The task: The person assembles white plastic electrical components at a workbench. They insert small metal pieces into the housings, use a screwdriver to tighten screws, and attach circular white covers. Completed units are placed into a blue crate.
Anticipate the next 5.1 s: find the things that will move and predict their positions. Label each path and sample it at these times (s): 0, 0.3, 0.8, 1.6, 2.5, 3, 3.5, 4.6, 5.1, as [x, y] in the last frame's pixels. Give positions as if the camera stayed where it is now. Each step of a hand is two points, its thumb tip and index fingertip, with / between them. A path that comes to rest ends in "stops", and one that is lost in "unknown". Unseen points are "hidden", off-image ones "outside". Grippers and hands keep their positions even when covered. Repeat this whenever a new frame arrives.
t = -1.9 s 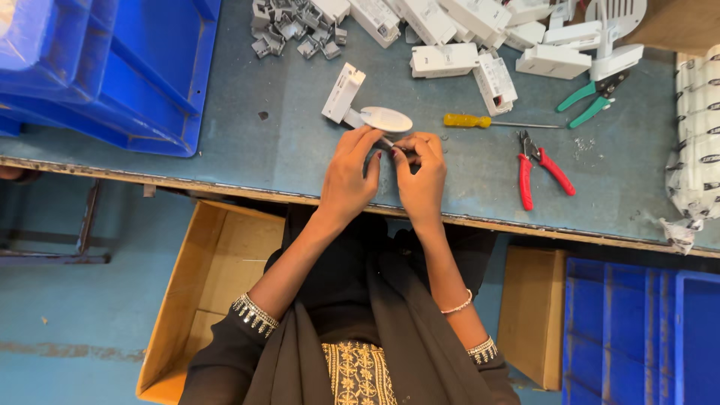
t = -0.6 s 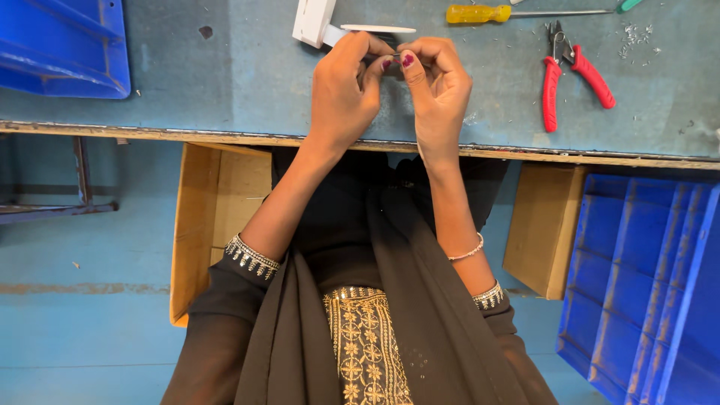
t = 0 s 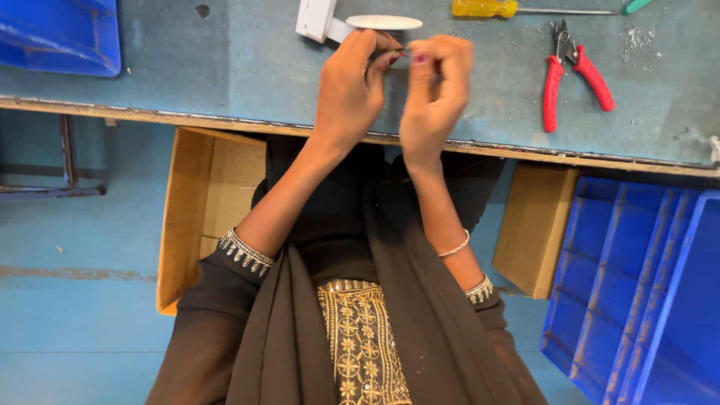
white track adapter with round slotted cover: [347, 25] [339, 26] [343, 26] [328, 24] [341, 35] [347, 35] [350, 44] stops
yellow-handled screwdriver: [518, 9] [518, 9] [518, 9] [518, 9] outside [614, 105] [557, 99] [521, 82] [520, 76]
left hand: [388, 54]/[388, 47] [387, 49]/[382, 47] [390, 54]/[384, 50] [378, 53]/[371, 51] [393, 83]/[387, 72] [394, 84]/[392, 71] [397, 88]/[396, 76] stops

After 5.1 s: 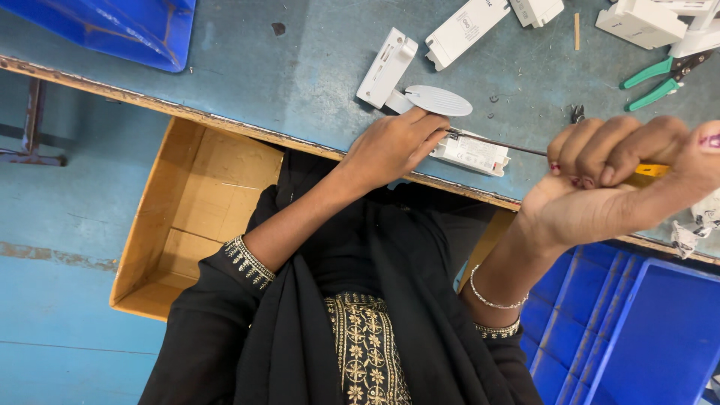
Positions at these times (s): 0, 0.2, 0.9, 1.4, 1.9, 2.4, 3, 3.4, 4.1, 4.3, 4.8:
white track adapter with round slotted cover: [405, 90] [405, 89] [403, 88] [409, 78] [408, 72] [407, 70] [405, 71] [401, 75] [410, 82] [415, 84] [422, 82]
yellow-handled screwdriver: [574, 158] [575, 160] [567, 156] [570, 155] [571, 161] [573, 162] [572, 165] [571, 163] [582, 167] [595, 170] [610, 172]
left hand: [442, 139]/[442, 125] [443, 138]/[442, 124] [437, 141]/[435, 132] [424, 135]/[447, 124] [438, 129]/[438, 124] [437, 129]/[438, 123] [440, 128]/[439, 125] [445, 130]/[444, 125] [438, 135]/[450, 131] [430, 143]/[457, 128] [438, 138]/[456, 124]
right hand: [716, 167]/[615, 184] [714, 171]/[612, 185] [705, 145]/[610, 165] [698, 129]/[605, 173] [685, 144]/[604, 180] [688, 144]/[603, 181] [680, 148]/[599, 183] [685, 148]/[600, 179] [685, 143]/[616, 180] [705, 143]/[631, 181] [713, 142]/[628, 183]

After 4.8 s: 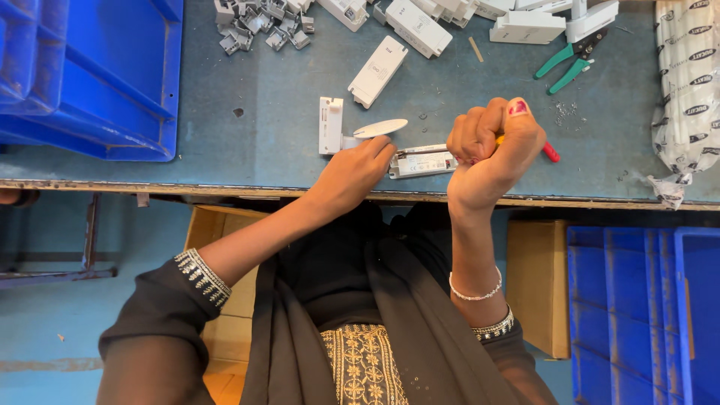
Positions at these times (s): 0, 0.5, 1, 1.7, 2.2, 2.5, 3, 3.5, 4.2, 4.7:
yellow-handled screwdriver: [462, 146] [461, 146] [500, 170] [472, 184] [471, 185] [467, 185] stops
left hand: [378, 168]/[388, 154] [383, 168]/[389, 161] [383, 169]/[392, 155] [385, 174]/[389, 163] [400, 164]/[398, 155] [401, 164]/[396, 159] [396, 162]/[399, 149] [395, 157]/[396, 147] [394, 167]/[399, 152] [386, 165]/[393, 153]
right hand: [522, 106]/[495, 153] [521, 106]/[496, 152] [452, 148]/[465, 132] [414, 185]/[427, 152] [413, 183]/[428, 153] stops

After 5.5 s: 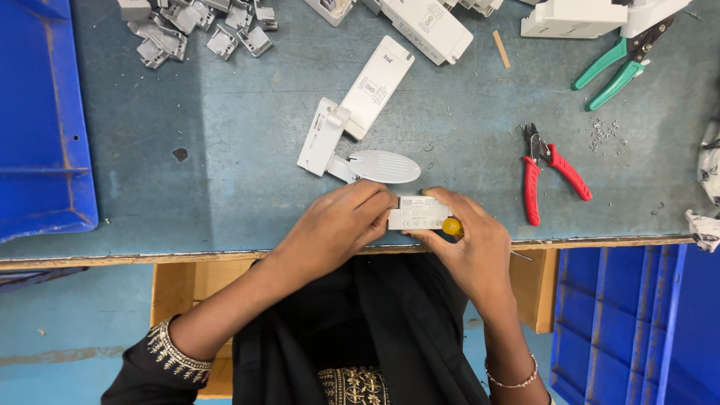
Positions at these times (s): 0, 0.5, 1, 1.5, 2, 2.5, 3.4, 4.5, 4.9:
white track adapter with round slotted cover: [347, 158] [345, 155] [350, 151] [354, 145] [356, 145] [357, 143] [376, 122] [373, 98] [361, 101]
yellow-handled screwdriver: [478, 237] [478, 238] [533, 244] [522, 247] [512, 252] [511, 249] [497, 265] [509, 281] [603, 199]
left hand: [387, 224]/[389, 205] [380, 223]/[385, 212] [380, 208]/[381, 191] [380, 210]/[381, 197] [379, 211]/[378, 198] [380, 211]/[380, 197] [401, 204]/[409, 197] [407, 201]/[405, 197] [392, 209]/[402, 206]
right hand: [410, 231]/[432, 192] [409, 231]/[432, 191] [493, 240]/[484, 219] [696, 281]/[563, 297] [655, 300]/[556, 293] [660, 277]/[558, 286] [629, 277]/[541, 283] [651, 297]/[569, 278] [700, 192]/[644, 185]

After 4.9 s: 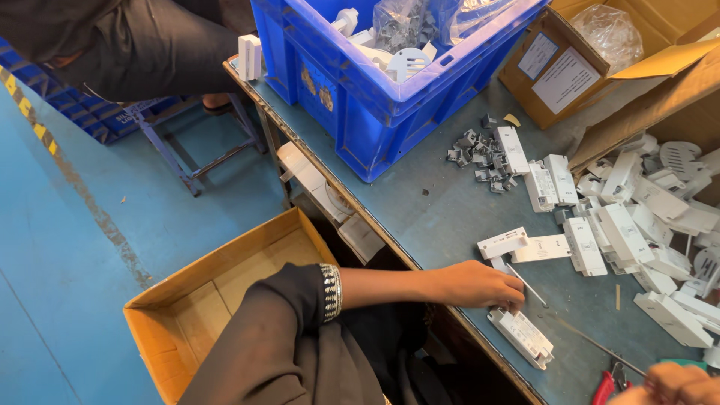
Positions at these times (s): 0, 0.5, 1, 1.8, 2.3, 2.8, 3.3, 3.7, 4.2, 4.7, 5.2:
white track adapter with round slotted cover: [509, 256] [507, 254] [503, 256] [496, 267] [496, 267] [496, 267] [497, 272] [503, 282] [483, 281] [477, 279] [476, 288]
yellow-handled screwdriver: [649, 377] [607, 355] [611, 361] stops
small grey terminal cap: hidden hidden hidden hidden [458, 157] [495, 334] [538, 343] stops
left hand: [502, 311]/[511, 313] [493, 302]/[508, 306] [489, 306]/[507, 307] [461, 182]/[463, 160] [460, 160]/[460, 158] [486, 328]/[486, 330] [490, 307]/[499, 298] [507, 296]/[515, 288] [490, 300]/[490, 290] [485, 315]/[501, 304] [490, 316]/[491, 310]
right hand: [708, 375]/[675, 379] [557, 318]/[562, 327] [490, 328]/[518, 311] [488, 332]/[516, 315] [497, 333]/[524, 316] [481, 349]/[512, 330] [526, 350]/[542, 340] [533, 347]/[547, 340] stops

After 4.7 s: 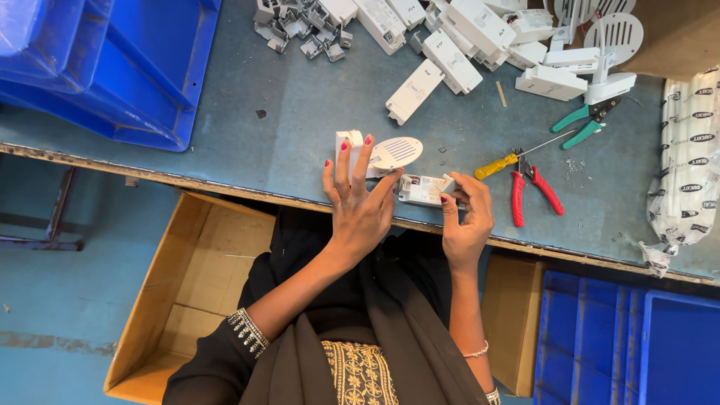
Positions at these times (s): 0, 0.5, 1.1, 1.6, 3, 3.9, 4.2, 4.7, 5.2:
small grey terminal cap: [447, 183] [447, 184] [447, 183] [452, 186] [446, 185] [448, 186] [447, 184] [422, 189] [416, 184]
left hand: [391, 189]/[398, 170] [396, 187]/[394, 181] [396, 188]/[396, 178] [380, 201]/[386, 194] [380, 200]/[377, 188] [388, 204]/[389, 198] [389, 192]/[387, 183] [387, 184]/[388, 175] [393, 181]/[394, 173]
right hand: [442, 192]/[452, 175] [443, 192]/[453, 174] [445, 192]/[460, 173] [450, 196]/[463, 178] [445, 196]/[458, 177] [447, 194]/[457, 177] [445, 192]/[455, 176] [425, 201]/[431, 180] [416, 191]/[419, 171]

